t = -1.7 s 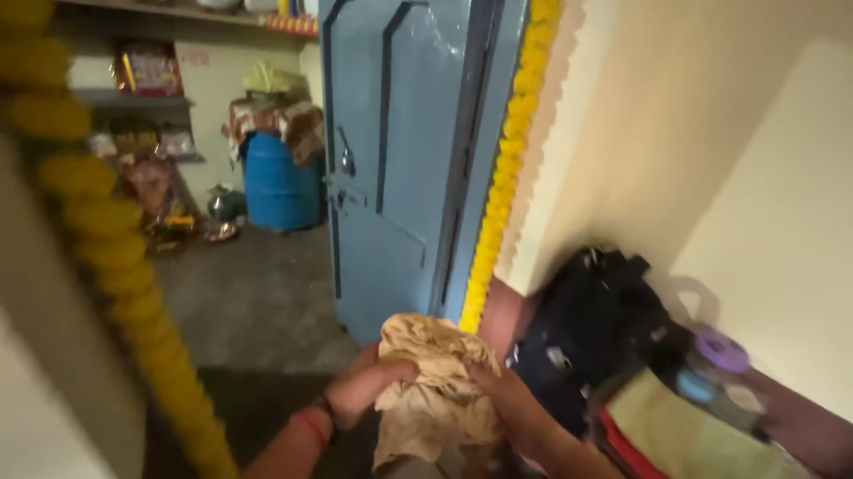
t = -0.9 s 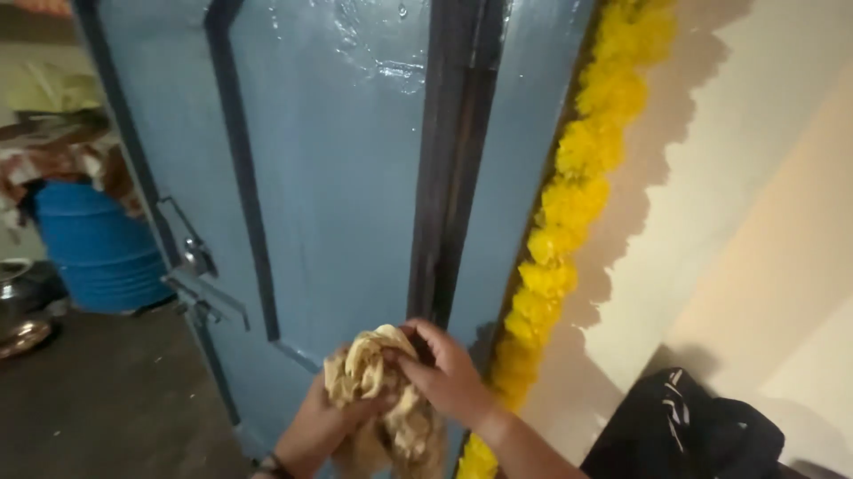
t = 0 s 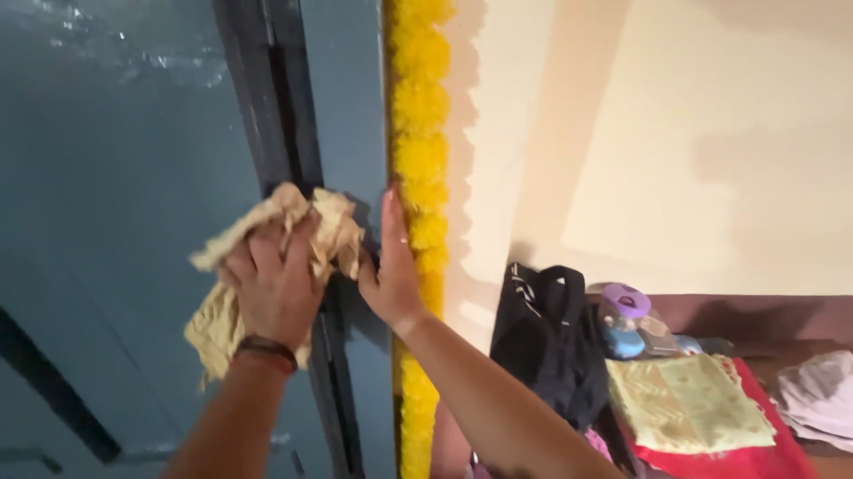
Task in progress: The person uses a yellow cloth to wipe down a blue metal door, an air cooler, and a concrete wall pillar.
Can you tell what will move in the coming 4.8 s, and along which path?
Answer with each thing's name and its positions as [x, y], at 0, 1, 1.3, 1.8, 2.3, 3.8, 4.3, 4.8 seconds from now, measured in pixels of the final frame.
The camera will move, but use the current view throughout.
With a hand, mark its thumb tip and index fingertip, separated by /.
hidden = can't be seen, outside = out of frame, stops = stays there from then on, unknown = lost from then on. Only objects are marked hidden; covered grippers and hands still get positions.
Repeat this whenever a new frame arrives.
yellow cloth: [277, 266] [372, 179] [389, 256] [382, 223] [378, 181] [379, 185] [387, 155] [392, 305]
left hand: [303, 246]/[310, 216] [398, 192]/[339, 134] [413, 240]/[359, 225] [421, 226]/[331, 173] [423, 196]/[390, 141] [424, 184]/[379, 164] [426, 137]/[362, 98] [415, 316]/[377, 284]
right hand: [365, 254]/[388, 195] [442, 276]/[433, 231] [421, 288]/[404, 277] [433, 238]/[418, 220] [413, 217]/[414, 158] [402, 239]/[415, 198] [426, 244]/[428, 186] [408, 363]/[406, 322]

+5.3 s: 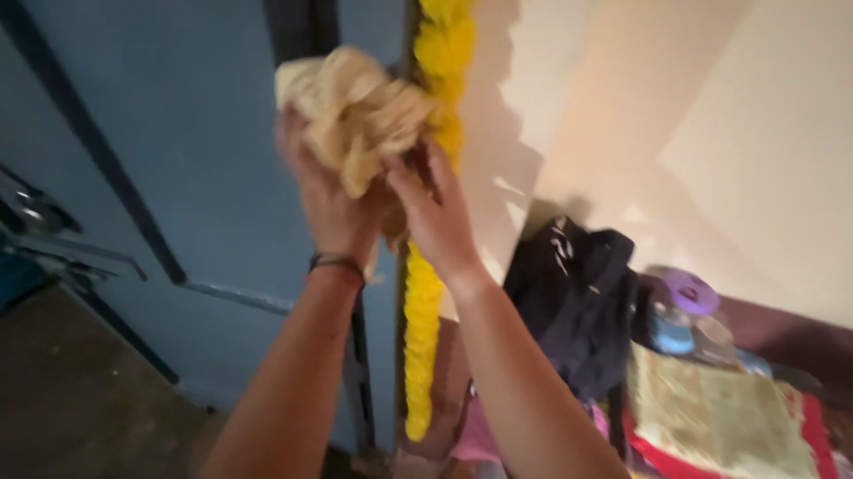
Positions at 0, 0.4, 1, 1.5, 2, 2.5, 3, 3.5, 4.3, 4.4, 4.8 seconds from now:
yellow cloth: [353, 120] [353, 290] [60, 20] [247, 182] outside [256, 178] [234, 209] [115, 124] [208, 288] [224, 294] [270, 319]
left hand: [385, 151]/[299, 105] [355, 316]/[352, 283] [114, 60]/outside [261, 213]/[269, 170] [136, 33]/outside [279, 198]/[259, 162] [239, 215]/[215, 185] [151, 148]/[115, 107] [227, 298]/[217, 283] [252, 300]/[246, 292] [277, 317]/[276, 307]
right hand: [391, 170]/[403, 131] [381, 223]/[398, 206] [197, 61]/[193, 3] outside [174, 52]/outside [216, 86]/[177, 49] [227, 112]/[197, 86] [236, 113]/[213, 91] [258, 126]/[227, 107] [259, 125]/[226, 107] [277, 130]/[243, 109]

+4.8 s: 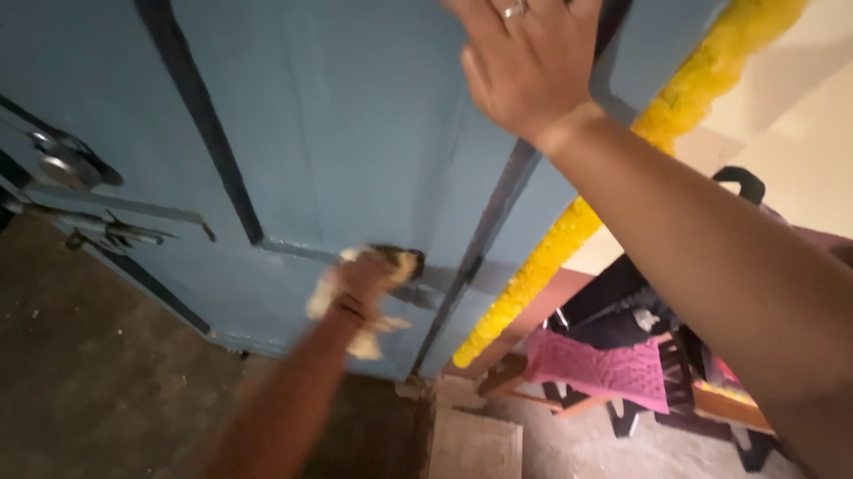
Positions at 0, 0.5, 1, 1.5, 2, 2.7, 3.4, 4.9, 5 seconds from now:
yellow cloth: [363, 286] [405, 296] [412, 242] [401, 294] [244, 267] outside [132, 179] outside outside
left hand: [372, 284]/[365, 271] [431, 314]/[418, 272] [446, 280]/[431, 230] [405, 317]/[416, 287] [286, 264]/[269, 230] [87, 153]/[103, 153] outside [0, 105]/[3, 105] outside
right hand: [493, 39]/outside [487, 58]/[461, 19] [505, 56]/[471, 21] [520, 66]/[490, 40] [446, 128]/[421, 85] outside [118, 210]/[106, 203] outside outside

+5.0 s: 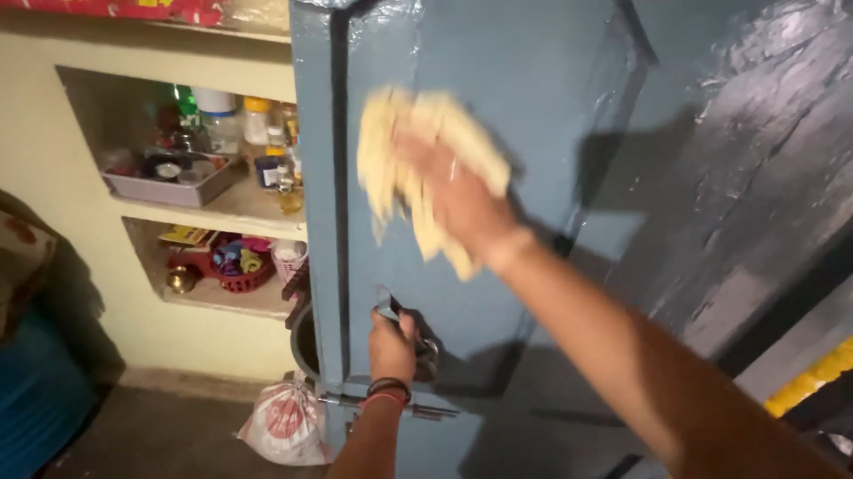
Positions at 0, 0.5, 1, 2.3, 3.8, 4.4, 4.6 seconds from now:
yellow cloth: [426, 166] [389, 294] [509, 295] [347, 424] outside outside outside
left hand: [406, 312]/[389, 311] [410, 316]/[398, 297] [412, 312]/[398, 317] outside outside outside outside
right hand: [413, 229]/[385, 210] [378, 317]/[369, 297] [528, 310]/[482, 287] [343, 431]/[347, 381] outside outside outside

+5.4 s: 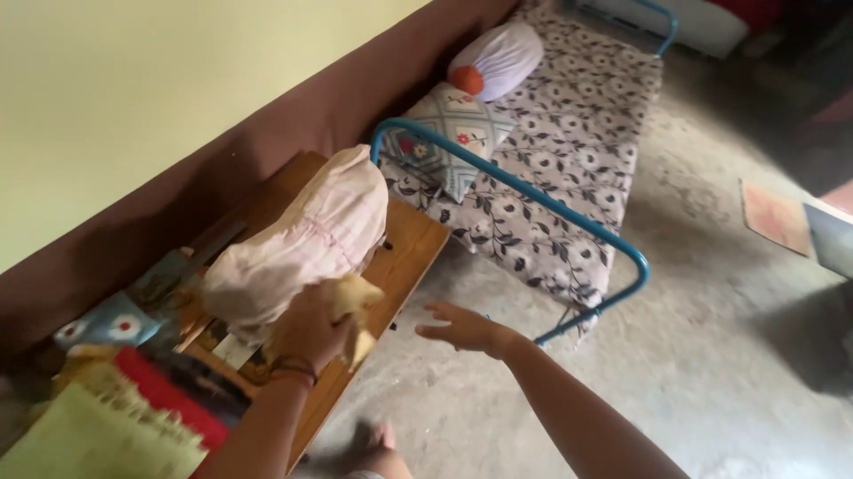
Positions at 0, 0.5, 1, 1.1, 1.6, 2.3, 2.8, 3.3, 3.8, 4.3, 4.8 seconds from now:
yellow cloth: [340, 317] [429, 257] [499, 165] [524, 202] [617, 261] [571, 263] [797, 334] outside outside outside outside
left hand: [355, 318]/[336, 289] [458, 243]/[450, 238] [501, 196]/[503, 166] [526, 210]/[531, 190] [595, 249]/[602, 239] [561, 264]/[567, 249] [797, 325]/[811, 331] outside outside outside outside
right hand: [419, 327]/[421, 311] [476, 238]/[473, 239] [632, 287]/[632, 267] [639, 282]/[637, 271] [649, 293]/[643, 289] [646, 311]/[634, 288] [830, 352]/outside outside outside outside outside

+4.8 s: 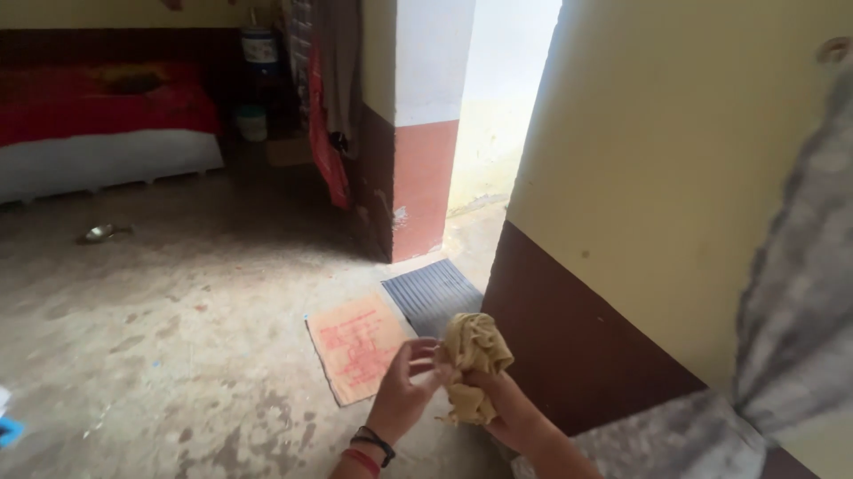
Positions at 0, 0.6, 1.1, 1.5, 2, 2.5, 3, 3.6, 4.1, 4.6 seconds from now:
yellow cloth: [472, 362] [415, 208] [427, 143] [440, 119] outside [443, 6] [449, 16] outside outside outside
left hand: [447, 370]/[436, 345] [428, 209]/[403, 186] [428, 148]/[427, 127] [439, 125]/[444, 111] outside [440, 7]/outside [449, 10]/[460, 2] outside outside outside
right hand: [466, 374]/[454, 364] [427, 196]/[400, 215] [440, 135]/[421, 150] [459, 124]/[441, 136] [437, 45]/[439, 42] [460, 30]/[467, 27] outside outside outside outside

